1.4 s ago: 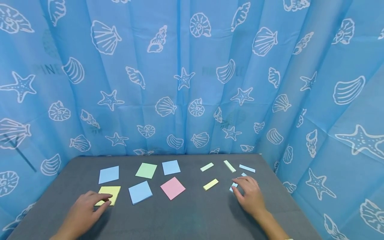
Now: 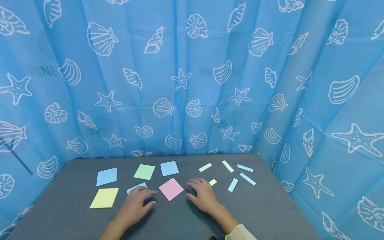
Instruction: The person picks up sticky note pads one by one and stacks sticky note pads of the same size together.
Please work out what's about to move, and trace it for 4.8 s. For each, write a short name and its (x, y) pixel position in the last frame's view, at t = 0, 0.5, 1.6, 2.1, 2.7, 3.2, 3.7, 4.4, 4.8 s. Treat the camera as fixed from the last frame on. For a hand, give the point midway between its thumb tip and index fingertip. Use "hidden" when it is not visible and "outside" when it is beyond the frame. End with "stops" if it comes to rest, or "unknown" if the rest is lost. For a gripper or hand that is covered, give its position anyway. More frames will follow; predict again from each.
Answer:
left hand: (160, 198) (168, 197) (171, 191) (173, 188) (170, 186) (171, 186) (171, 186) (171, 185) (171, 179)
right hand: (191, 189) (183, 191) (183, 195) (182, 192) (182, 193) (181, 192) (181, 192) (181, 188) (181, 188)

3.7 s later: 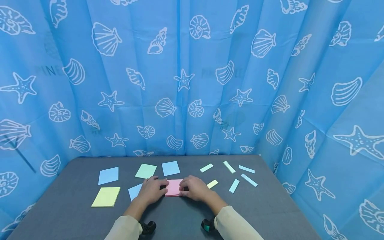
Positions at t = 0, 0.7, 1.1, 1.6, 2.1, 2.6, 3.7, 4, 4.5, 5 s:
left hand: (172, 186) (172, 185) (172, 179) (172, 179) (168, 181) (166, 182) (167, 177) (167, 176) (167, 176) (165, 173)

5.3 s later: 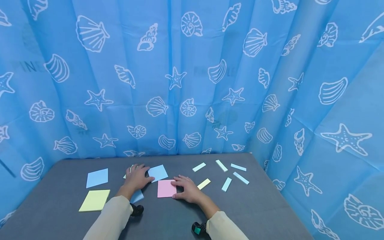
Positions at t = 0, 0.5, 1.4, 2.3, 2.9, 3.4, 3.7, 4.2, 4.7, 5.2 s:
blue square sticky note pad: (158, 173) (157, 172) (157, 170) (163, 183) (165, 186) stops
left hand: (155, 173) (154, 170) (152, 165) (163, 180) (168, 189) stops

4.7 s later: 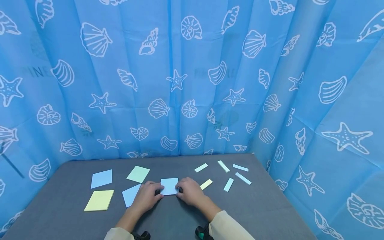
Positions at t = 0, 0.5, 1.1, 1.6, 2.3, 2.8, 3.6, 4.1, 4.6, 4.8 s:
blue square sticky note pad: (132, 195) (132, 195) (132, 195) (132, 195) (136, 194) (135, 196) (135, 196) (135, 196) (137, 194) (140, 190)
left hand: (168, 191) (168, 191) (161, 193) (149, 195) (143, 200) (141, 195) (136, 195) (134, 194) (136, 187) (136, 181)

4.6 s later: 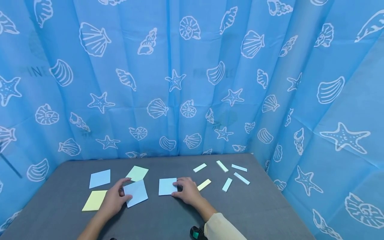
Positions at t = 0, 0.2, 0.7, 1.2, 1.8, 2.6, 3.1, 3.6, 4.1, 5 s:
blue square sticky note pad: (136, 193) (138, 190) (150, 181) (161, 184) (166, 183) (168, 186) stops
left hand: (135, 187) (134, 181) (144, 175) (160, 182) (166, 190) (166, 192) (166, 193) (164, 191) (152, 179) (150, 182)

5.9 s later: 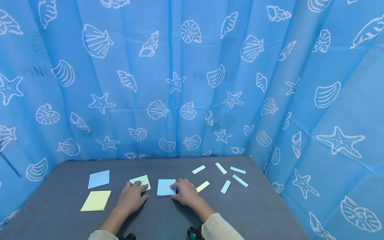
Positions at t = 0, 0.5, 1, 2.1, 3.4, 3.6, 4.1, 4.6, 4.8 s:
left hand: (151, 191) (148, 190) (149, 185) (148, 185) (139, 183) (139, 182) (140, 181) stops

